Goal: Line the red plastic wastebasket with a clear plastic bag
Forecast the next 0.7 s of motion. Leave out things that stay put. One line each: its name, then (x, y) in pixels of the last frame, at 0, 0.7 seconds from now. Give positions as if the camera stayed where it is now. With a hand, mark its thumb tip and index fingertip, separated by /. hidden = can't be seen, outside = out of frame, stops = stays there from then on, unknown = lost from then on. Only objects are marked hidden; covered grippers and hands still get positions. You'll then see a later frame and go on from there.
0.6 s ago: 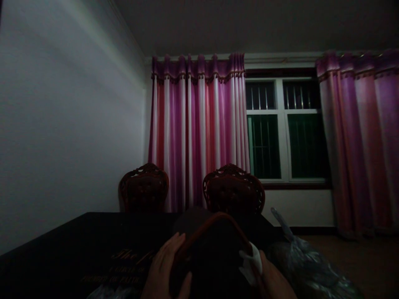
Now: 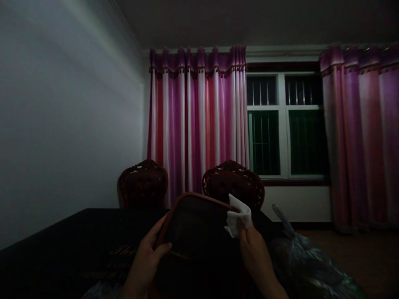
red plastic wastebasket: (201, 243) (189, 236)
left hand: (172, 240)/(170, 215) (163, 242)/(156, 220)
right hand: (241, 221)/(236, 216) (235, 230)/(232, 258)

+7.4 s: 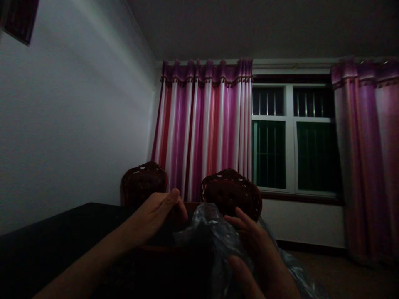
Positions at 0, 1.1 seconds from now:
clear plastic bag: (215, 241) (203, 245)
left hand: (181, 190)/(187, 219) (141, 246)/(126, 253)

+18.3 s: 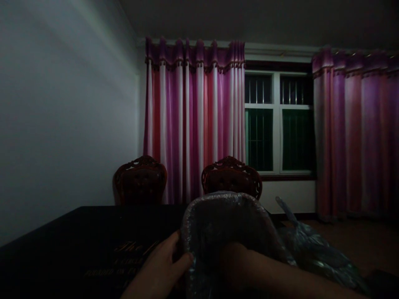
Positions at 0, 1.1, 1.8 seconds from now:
red plastic wastebasket: (228, 245) (224, 245) (220, 242)
clear plastic bag: (228, 239) (224, 241) (219, 231)
left hand: (195, 254)/(199, 233) (189, 241)/(192, 233) (162, 212)/(174, 215)
right hand: (226, 293)/(216, 281) (271, 262)/(255, 239) (254, 213)/(250, 220)

